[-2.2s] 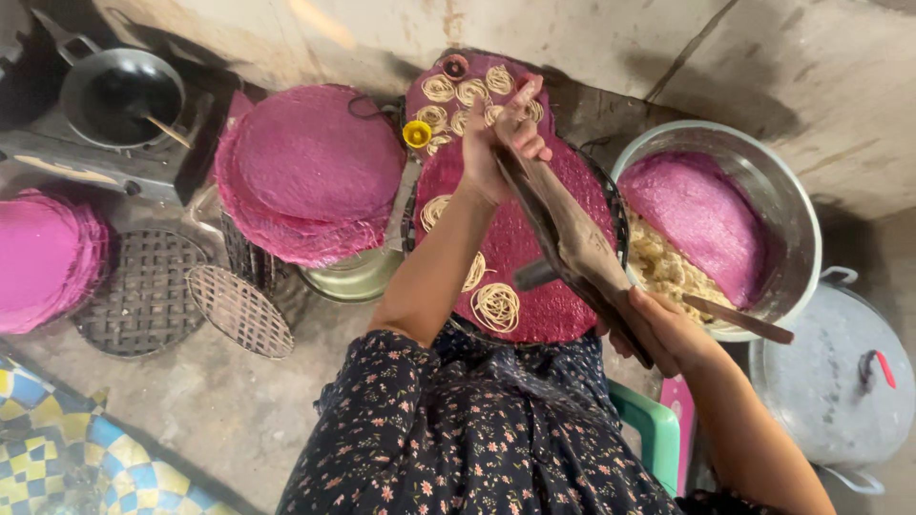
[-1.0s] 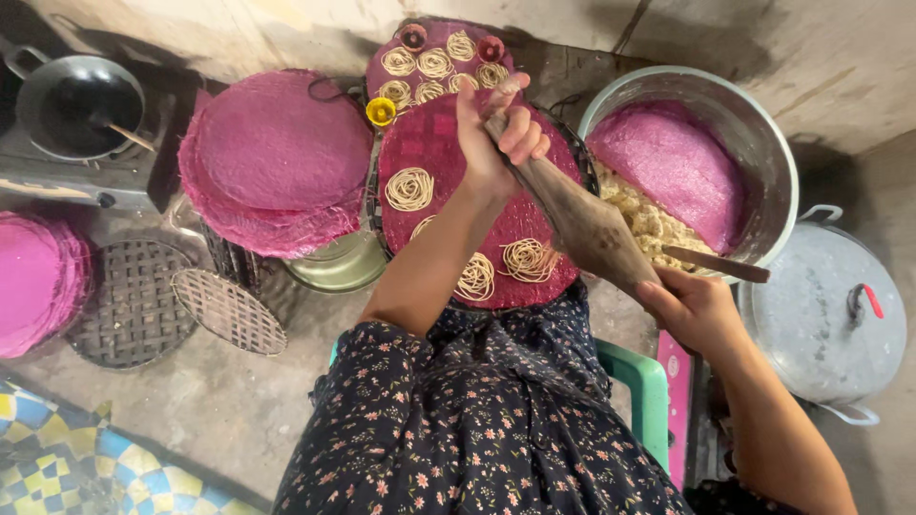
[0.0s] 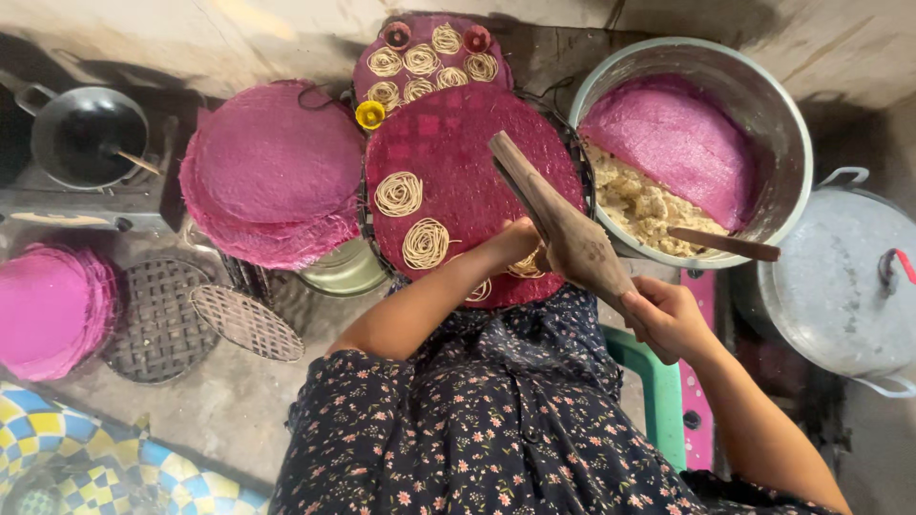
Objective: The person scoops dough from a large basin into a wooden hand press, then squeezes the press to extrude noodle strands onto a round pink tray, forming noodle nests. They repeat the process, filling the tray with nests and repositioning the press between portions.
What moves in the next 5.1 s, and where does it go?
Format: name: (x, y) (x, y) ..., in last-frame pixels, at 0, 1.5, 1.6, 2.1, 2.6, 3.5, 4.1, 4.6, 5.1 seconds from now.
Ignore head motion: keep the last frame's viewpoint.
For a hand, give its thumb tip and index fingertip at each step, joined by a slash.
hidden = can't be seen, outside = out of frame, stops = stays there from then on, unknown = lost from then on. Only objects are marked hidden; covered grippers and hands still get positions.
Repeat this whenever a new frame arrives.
wooden press half with metal barrel: (551, 243) (581, 236) (574, 210) (454, 228) (345, 212) (177, 304) (187, 303) (198, 301) (201, 301)
wooden press half with white plunger: (580, 243) (620, 218) (660, 238) (650, 196) (495, 216) (369, 240) (365, 247) stops
left hand: (550, 226)/(557, 233) (538, 249)/(548, 235) (519, 238)/(526, 227) (465, 257)/(483, 185) (415, 217)/(391, 166) (272, 285)/(240, 260) (278, 280)/(251, 259) (296, 277)/(258, 261) (296, 277)/(256, 263)
right hand: (628, 296)/(621, 301) (611, 208)/(624, 170) (678, 177)/(715, 103) (779, 209)/(785, 193) (531, 269)/(525, 259) (483, 298)/(487, 294) (488, 292)/(492, 287) (476, 295)/(477, 287) (495, 292)/(497, 287)

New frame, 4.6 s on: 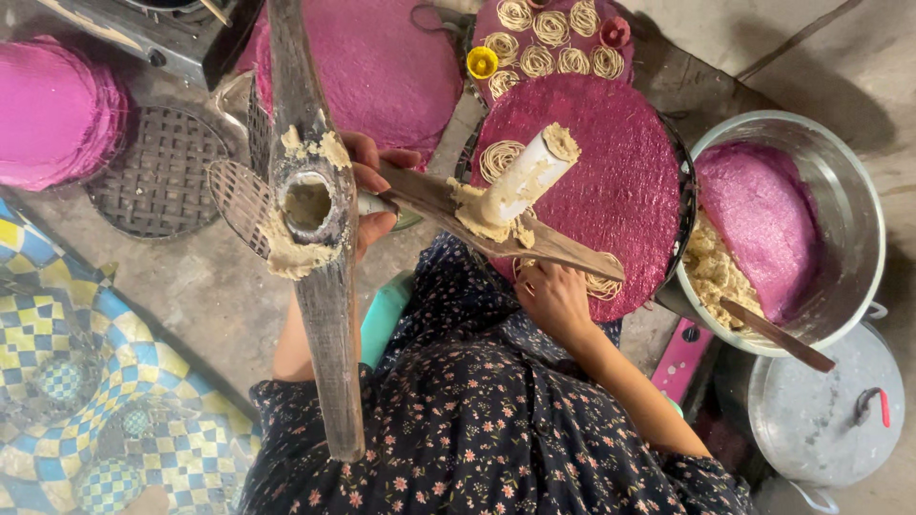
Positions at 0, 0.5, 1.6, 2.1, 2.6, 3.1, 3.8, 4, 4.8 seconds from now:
wooden press half with metal barrel: (309, 205) (312, 205) (256, 203) (528, 189) (604, 226) (623, 230) (725, 260) (750, 267) (746, 246)
wooden press half with white plunger: (494, 219) (494, 221) (474, 202) (639, 266) (656, 291) (669, 297) (672, 291) (687, 289) (686, 285)
long wooden spatula: (776, 333) (776, 333) (776, 333) (754, 337) (791, 342) (739, 326) outside outside outside
left hand: (406, 217)/(382, 188) (405, 217)/(381, 190) (347, 214)/(334, 212) (570, 233)/(584, 201) (618, 198)/(637, 224) (637, 207)/(651, 221) (716, 260)/(734, 243) (735, 268)/(746, 251) (729, 247)/(732, 235)
right hand: (518, 287)/(522, 281) (538, 292)/(540, 287) (628, 189)/(635, 188) (716, 309)/(736, 321) (734, 308)/(729, 314) (693, 305)/(691, 305) outside (903, 333)/(908, 308) outside

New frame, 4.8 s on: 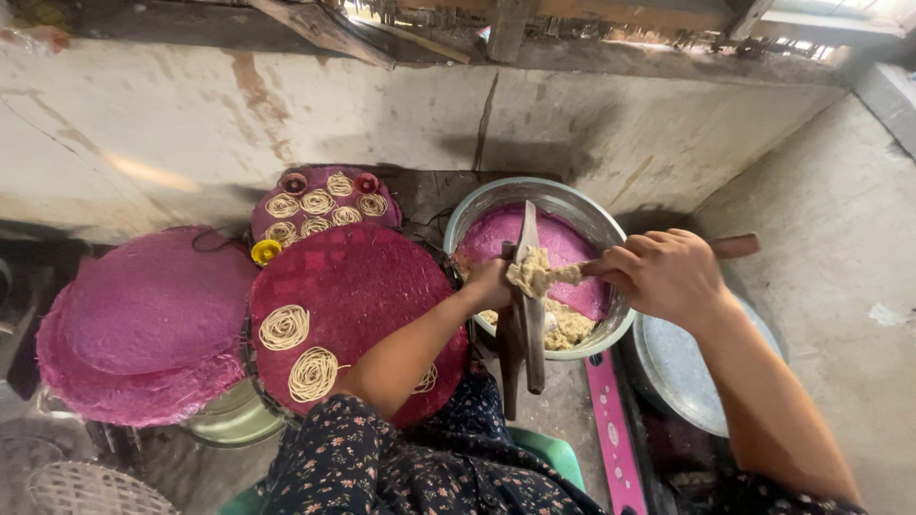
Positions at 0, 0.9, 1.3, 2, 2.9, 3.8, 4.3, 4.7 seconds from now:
wooden press half with metal barrel: (528, 279) (514, 272) (526, 273) (525, 270) (522, 262) (533, 263) (504, 255) (396, 220)
wooden press half with white plunger: (511, 332) (501, 325) (506, 328) (506, 323) (535, 369) (524, 361) (516, 336) (484, 317)
long wooden spatula: (623, 265) (627, 247) (604, 256) (616, 254) (572, 301) (588, 285) (579, 290) (586, 353)
left hand: (517, 287)/(516, 276) (504, 278)/(504, 267) (516, 285)/(510, 271) (514, 282)/(506, 270) (521, 275)/(519, 259) (525, 269)/(520, 274) (511, 266)/(516, 253) (426, 265)/(435, 237)
right hand: (607, 272)/(608, 266) (623, 258)/(628, 247) (576, 267)/(579, 255) (608, 264)/(623, 251) (573, 308)/(579, 302) (583, 291)/(598, 283) (588, 302)/(600, 293) (550, 320)/(495, 311)

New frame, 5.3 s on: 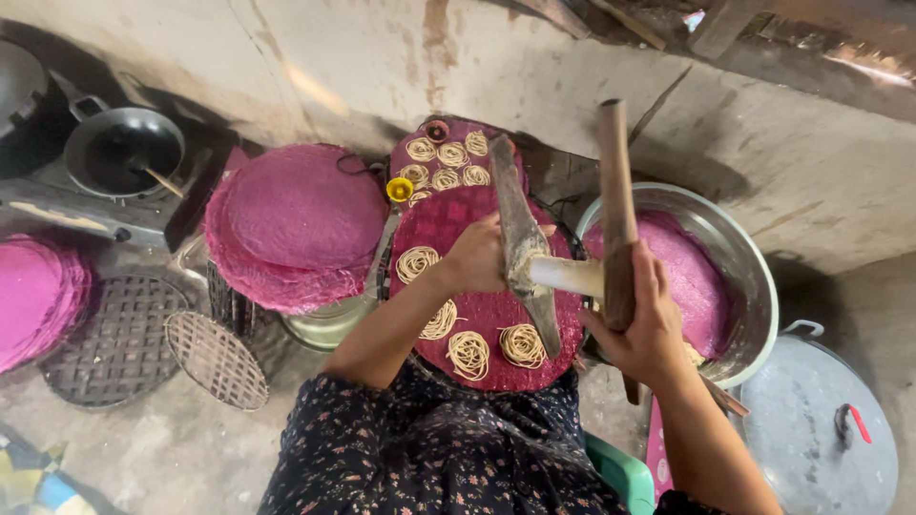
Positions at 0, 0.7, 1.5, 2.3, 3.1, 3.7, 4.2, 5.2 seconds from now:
wooden press half with metal barrel: (524, 257) (512, 270) (511, 301) (521, 299) (529, 271) (485, 263) (489, 262) (469, 267)
wooden press half with white plunger: (618, 272) (575, 267) (548, 293) (564, 298) (566, 269) (532, 260) (521, 249) (500, 258)
left hand: (530, 285)/(547, 236) (489, 266)/(521, 189) (432, 174)/(460, 193) (434, 172)/(462, 196) (501, 272)/(493, 288) (379, 130)/(449, 113) (385, 144)/(442, 130) (346, 148)/(403, 137)
right hand: (582, 314)/(644, 241) (597, 334)/(550, 303) (591, 335)/(565, 336) (606, 361)/(598, 346) (583, 329)/(581, 310) (575, 308)/(551, 313) (563, 284)/(554, 291) (538, 305)/(538, 298)

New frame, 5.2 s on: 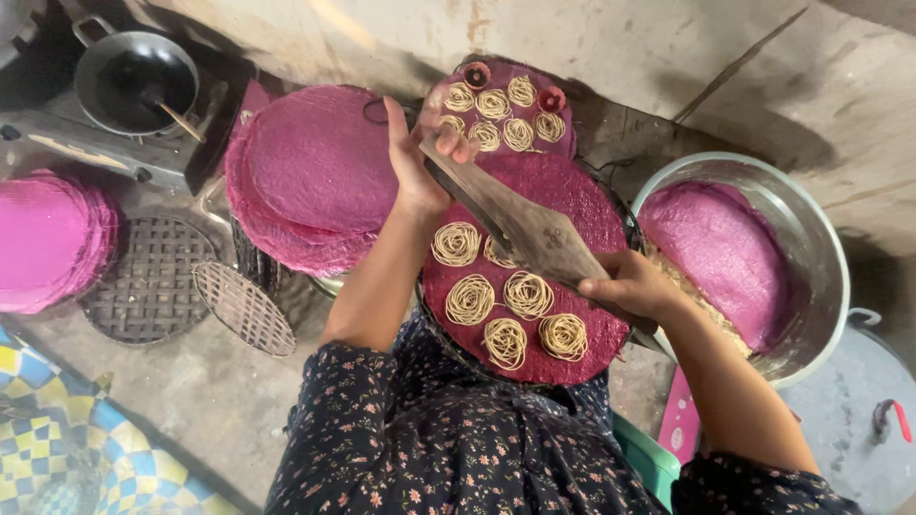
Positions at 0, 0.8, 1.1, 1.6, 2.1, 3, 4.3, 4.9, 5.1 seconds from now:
wooden press half with metal barrel: (512, 243) (554, 242) (564, 207) (509, 179) (502, 179) (510, 203) (433, 240) (423, 264) (420, 273)
wooden press half with white plunger: (548, 236) (585, 232) (606, 205) (538, 166) (533, 166) (538, 189) (453, 226) (390, 280) (449, 273)
left hand: (383, 103)/(448, 91) (532, 242)/(527, 241) (492, 92)/(528, 108) (405, 40)/(464, 25) (380, 26)/(445, 7) (427, 97)/(478, 100) (471, 236)/(468, 216) (416, 291)/(407, 254) (455, 298)/(446, 260)
right hand: (585, 288)/(582, 275) (620, 286)/(606, 274) (639, 258)/(616, 253) (579, 197)/(571, 222) (578, 201)/(581, 203) (575, 226)/(574, 217) (534, 242)/(526, 225) (533, 243)/(517, 228) (538, 236)/(519, 222)

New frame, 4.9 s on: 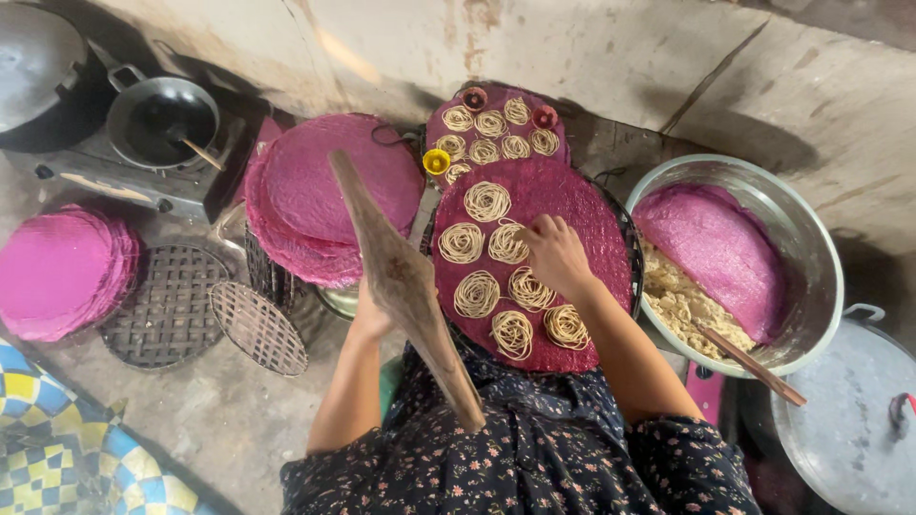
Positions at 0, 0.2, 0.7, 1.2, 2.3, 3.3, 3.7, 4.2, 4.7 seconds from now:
wooden press half with metal barrel: (431, 266) (428, 273) (413, 283) (501, 280) (506, 237) (582, 274) (591, 271) (598, 274) (618, 256)
wooden press half with white plunger: (401, 279) (455, 273) (440, 278) (520, 275) (666, 263) (635, 322) (638, 322) (635, 332) (638, 315)
long wooden spatula: (750, 365) (750, 365) (750, 365) (750, 365) (750, 365) (695, 342) (700, 350) (705, 347) (766, 337)
left hand: (426, 288)/(416, 255) (462, 295)/(453, 261) (454, 299)/(446, 265) (500, 300)/(485, 282) (544, 266)/(562, 212) (599, 305)/(605, 273) (603, 309)/(612, 269) (607, 306)/(610, 272) (614, 282)/(620, 251)
right hand: (534, 245)/(518, 232) (538, 238)/(520, 227) (530, 247)/(510, 238) (521, 235)/(528, 192) (725, 314)/(743, 283) (652, 316)/(659, 321) (680, 344)/(681, 340) (678, 336)/(680, 339) (774, 358)/(772, 349)

